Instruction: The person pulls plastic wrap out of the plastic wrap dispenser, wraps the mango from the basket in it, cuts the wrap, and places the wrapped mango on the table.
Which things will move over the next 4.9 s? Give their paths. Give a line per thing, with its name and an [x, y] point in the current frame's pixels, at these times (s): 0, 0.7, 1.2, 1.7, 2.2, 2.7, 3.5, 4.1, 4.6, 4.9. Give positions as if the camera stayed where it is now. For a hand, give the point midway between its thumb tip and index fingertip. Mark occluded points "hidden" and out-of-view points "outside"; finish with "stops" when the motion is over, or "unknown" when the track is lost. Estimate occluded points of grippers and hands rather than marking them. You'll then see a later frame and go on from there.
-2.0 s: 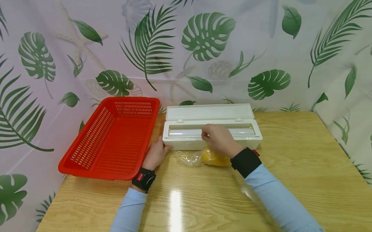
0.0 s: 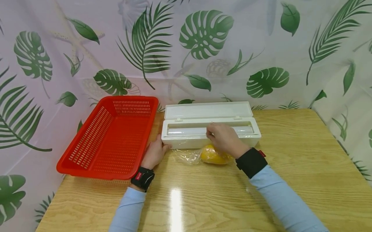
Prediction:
right hand: [212, 135] [214, 135] [217, 135] [220, 135] [223, 135] [225, 134] [228, 134] [230, 134] unknown

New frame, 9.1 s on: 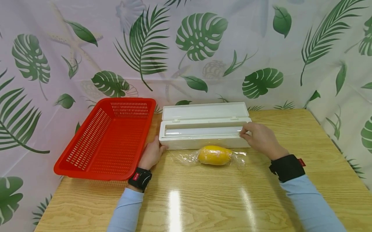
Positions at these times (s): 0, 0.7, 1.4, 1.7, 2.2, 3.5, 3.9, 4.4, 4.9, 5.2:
right hand: [243, 134] [244, 135] [246, 134] [246, 134] [247, 134] [248, 134] stops

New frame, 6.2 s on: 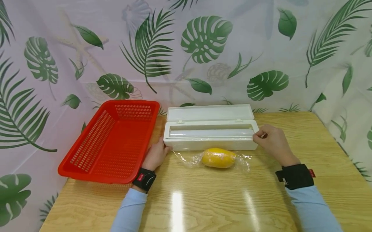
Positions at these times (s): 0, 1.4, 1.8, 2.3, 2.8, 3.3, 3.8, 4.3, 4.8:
left hand: [176, 141] [176, 142] [176, 142] [177, 149] [177, 149] [174, 146] [191, 146] [213, 160] [212, 156]
right hand: [256, 135] [230, 151] [225, 154] stops

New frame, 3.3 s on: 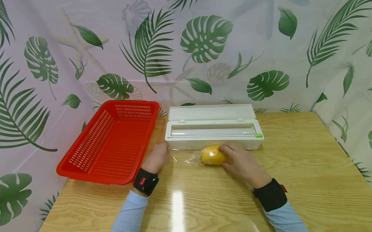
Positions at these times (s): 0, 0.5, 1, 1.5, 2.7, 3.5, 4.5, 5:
yellow mango: [216, 155] [215, 155] [217, 159] [218, 161] [215, 163] stops
clear plastic wrap sheet: [206, 155] [208, 155] [215, 159] stops
left hand: [173, 146] [190, 146] [213, 160] [212, 156] stops

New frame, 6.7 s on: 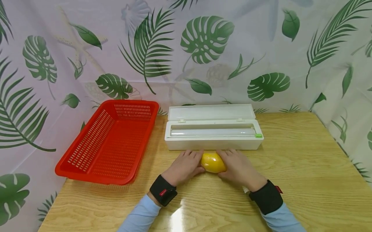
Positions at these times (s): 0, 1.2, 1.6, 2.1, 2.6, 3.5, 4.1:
yellow mango: [213, 162] [212, 149] [211, 151] [206, 155] [203, 160] [203, 155] [201, 157]
clear plastic wrap sheet: [212, 162] [210, 149] [211, 150] [206, 154] [202, 159] [202, 153] [200, 156]
left hand: [208, 156] [205, 139] [209, 141] [210, 143] [209, 148] [206, 140] [206, 145]
right hand: [221, 159] [219, 148] [218, 149] [211, 154] [207, 161] [208, 153] [210, 157]

